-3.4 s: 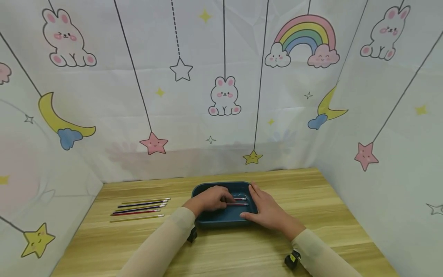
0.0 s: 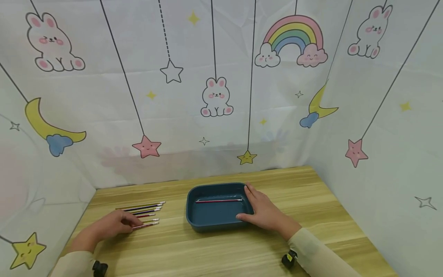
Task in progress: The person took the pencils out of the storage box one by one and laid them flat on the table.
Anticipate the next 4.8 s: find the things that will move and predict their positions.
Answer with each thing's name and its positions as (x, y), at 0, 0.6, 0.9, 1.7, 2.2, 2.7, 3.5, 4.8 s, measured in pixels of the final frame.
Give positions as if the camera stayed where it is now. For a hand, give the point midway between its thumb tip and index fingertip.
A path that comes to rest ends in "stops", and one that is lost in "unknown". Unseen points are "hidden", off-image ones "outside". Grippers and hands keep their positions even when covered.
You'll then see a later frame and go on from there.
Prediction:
left hand: (136, 226) (135, 224) (134, 223) (145, 212) (171, 199) (198, 193) (224, 199) (225, 204)

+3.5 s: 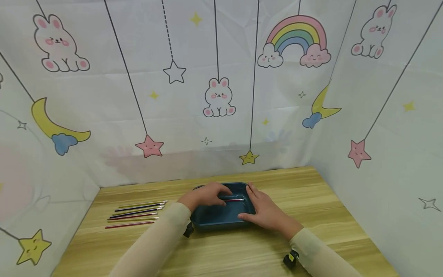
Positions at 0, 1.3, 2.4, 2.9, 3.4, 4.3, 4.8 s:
red patterned pencil with eraser tip: (224, 201) (225, 203) (226, 205) (224, 201) (219, 195) (181, 195) (158, 206)
left hand: (226, 199) (227, 204) (227, 205) (224, 201) (219, 195) (182, 195) (161, 207)

